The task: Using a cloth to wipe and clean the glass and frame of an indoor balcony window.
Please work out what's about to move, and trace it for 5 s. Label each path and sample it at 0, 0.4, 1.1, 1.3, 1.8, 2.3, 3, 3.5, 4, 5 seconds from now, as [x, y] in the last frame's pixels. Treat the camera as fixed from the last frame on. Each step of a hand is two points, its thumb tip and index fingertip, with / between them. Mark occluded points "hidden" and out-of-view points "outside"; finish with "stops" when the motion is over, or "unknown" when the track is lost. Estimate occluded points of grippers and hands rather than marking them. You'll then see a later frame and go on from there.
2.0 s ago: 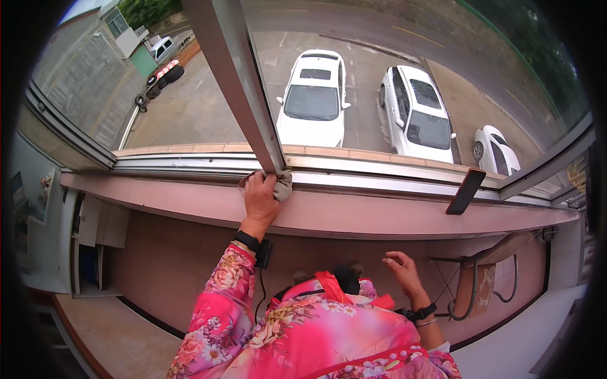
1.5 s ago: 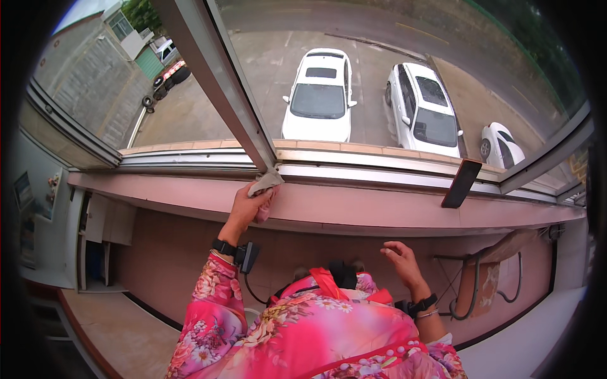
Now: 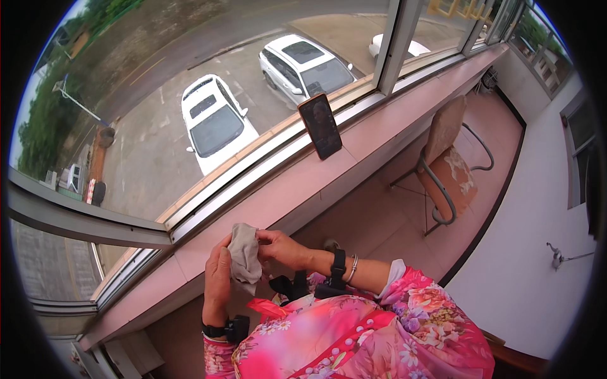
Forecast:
gray and pink cleaning cloth: [245, 256] [256, 247] [260, 235] [262, 235] [272, 233] [267, 251] [247, 245] [244, 243] [231, 247] [252, 227]
left hand: [230, 248]/[232, 233] [239, 252]/[240, 242] [216, 253]/[222, 243] [215, 253]/[221, 240] [231, 257]/[236, 246] [242, 248]/[242, 229] [196, 225]/[205, 220] [190, 231]/[197, 224] [180, 233]/[187, 225] [262, 246]/[246, 219]
right hand: [253, 252]/[242, 241] [259, 233]/[245, 230] [283, 211]/[264, 222] [283, 213]/[265, 224] [283, 205]/[262, 215] [265, 222]/[249, 234] [278, 220]/[261, 225] [279, 212]/[267, 218] [274, 253]/[266, 234] [253, 219]/[243, 213]

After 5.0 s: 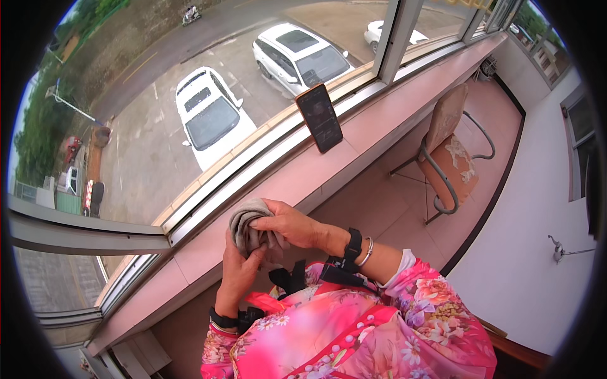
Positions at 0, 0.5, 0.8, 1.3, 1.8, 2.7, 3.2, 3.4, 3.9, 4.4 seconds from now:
gray and pink cleaning cloth: [251, 227] [250, 215] [247, 221] [250, 222] [250, 225] [221, 205] [210, 205] [187, 179] hidden hidden
left hand: [263, 246]/[245, 218] [258, 241]/[227, 216] [257, 239]/[240, 223] [245, 243]/[239, 234] [245, 235]/[236, 220] [223, 226]/[214, 196] [119, 252]/[95, 241] [58, 241]/[49, 241] [50, 202]/[50, 201] [45, 199]/[50, 191]
right hand: [252, 220]/[242, 213] [253, 212]/[240, 203] [247, 222]/[234, 207] [250, 220]/[238, 205] [251, 219]/[237, 202] [233, 234]/[215, 196] [206, 189]/[192, 174] [182, 156]/[168, 140] unknown

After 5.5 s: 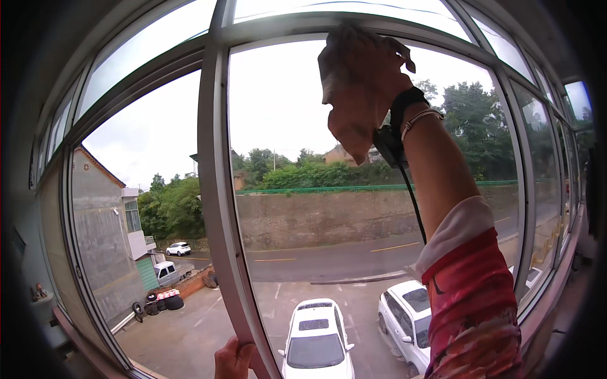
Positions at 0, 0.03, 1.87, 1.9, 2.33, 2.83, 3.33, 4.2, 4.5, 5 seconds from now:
gray and pink cleaning cloth: [349, 81] [368, 81] [226, 119] [233, 114] [230, 86] [314, 29] [244, 127] [261, 334] [262, 336] outside
left hand: [250, 343]/[250, 340] [248, 343]/[248, 340] [274, 340]/[273, 335] [275, 340]/[275, 335] [277, 343]/[275, 338] [270, 343]/[269, 337] [268, 339]/[267, 342] outside outside outside
right hand: [352, 56]/[343, 36] [368, 56]/[361, 36] [226, 78]/[219, 57] [216, 83]/[213, 57] [225, 41]/[229, 25] [297, 12]/[306, 6] [221, 81]/[217, 57] [218, 247]/[209, 239] [247, 353]/[234, 346] outside

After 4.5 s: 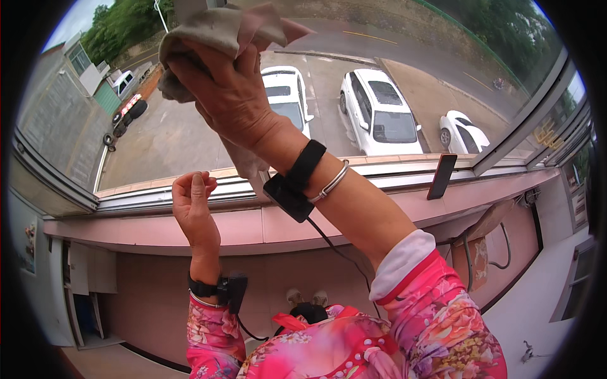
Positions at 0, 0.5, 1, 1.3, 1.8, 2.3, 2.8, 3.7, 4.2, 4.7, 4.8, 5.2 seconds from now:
gray and pink cleaning cloth: [218, 43] [247, 175] [282, 191] [335, 186] [300, 203] [211, 214] [162, 220] [263, 212] [236, 228] [189, 219] [186, 201] outside
left hand: [194, 175]/[199, 172] [197, 204]/[200, 200] [218, 212]/[221, 210] [220, 232]/[222, 232] [203, 243]/[205, 242] [149, 295]/[151, 294] [145, 311]/[147, 310] [121, 266]/[123, 266] [126, 223]/[124, 222] [126, 220]/[123, 218] [124, 221]/[120, 217] [110, 213]/[106, 209]
right hand: [195, 80]/[173, 67] [241, 199]/[227, 183] [290, 199]/[282, 191] [343, 188]/[341, 174] [306, 217]/[297, 201] [217, 226]/[208, 207] [167, 232]/[159, 218] [264, 221]/[257, 202] [241, 245]/[233, 224] [196, 225]/[188, 213] [191, 198]/[190, 180] outside

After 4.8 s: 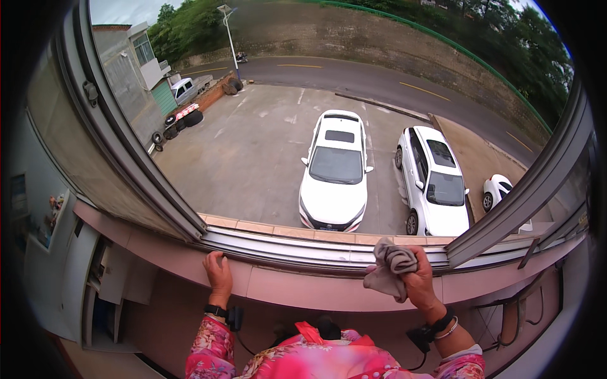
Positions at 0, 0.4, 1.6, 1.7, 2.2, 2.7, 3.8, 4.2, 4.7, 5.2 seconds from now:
gray and pink cleaning cloth: [391, 268] [552, 121] [336, 265] [342, 278] [351, 279] [337, 275] [405, 279] [368, 287] [376, 266] [380, 256]
left hand: [225, 258]/[221, 253] [206, 244]/[201, 238] [150, 199]/[142, 186] [152, 199]/[145, 186] [215, 236]/[216, 231] [235, 253]/[237, 251] [248, 261]/[248, 260] [246, 266]/[247, 264] [237, 260]/[238, 257] [234, 263]/[236, 261]
right hand: [399, 266]/[403, 248] [560, 119]/[574, 109] [362, 211]/[353, 205] [372, 223]/[363, 218] [364, 255]/[365, 250] [331, 281]/[342, 264] [402, 279]/[414, 270] [365, 294]/[369, 282] [380, 268]/[385, 258] [376, 261]/[379, 249]

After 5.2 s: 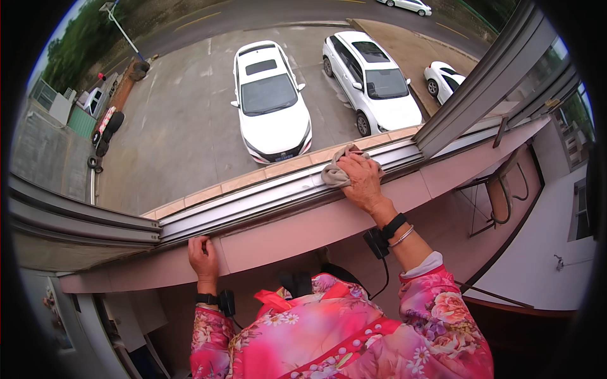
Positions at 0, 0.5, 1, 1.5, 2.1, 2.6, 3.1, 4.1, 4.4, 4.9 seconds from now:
gray and pink cleaning cloth: [343, 169] [267, 192] [374, 154] [388, 152] [236, 202] [189, 220] [268, 194] [395, 161] [392, 161] [390, 162]
left hand: [206, 240]/[206, 237] [207, 235]/[208, 234] [201, 234]/[201, 233] [208, 236]/[209, 233] [200, 281]/[198, 278] [200, 297]/[199, 294] [207, 272]/[206, 268] [175, 231]/[171, 223] [149, 210]/[148, 204] [138, 209]/[137, 213]
right hand: [341, 176]/[339, 162] [269, 205]/[261, 189] [374, 164]/[373, 150] [380, 156]/[381, 147] [244, 214]/[225, 198] [192, 227]/[179, 221] [273, 205]/[256, 191] [391, 169]/[390, 152] [387, 169]/[386, 152] [386, 169]/[385, 154]

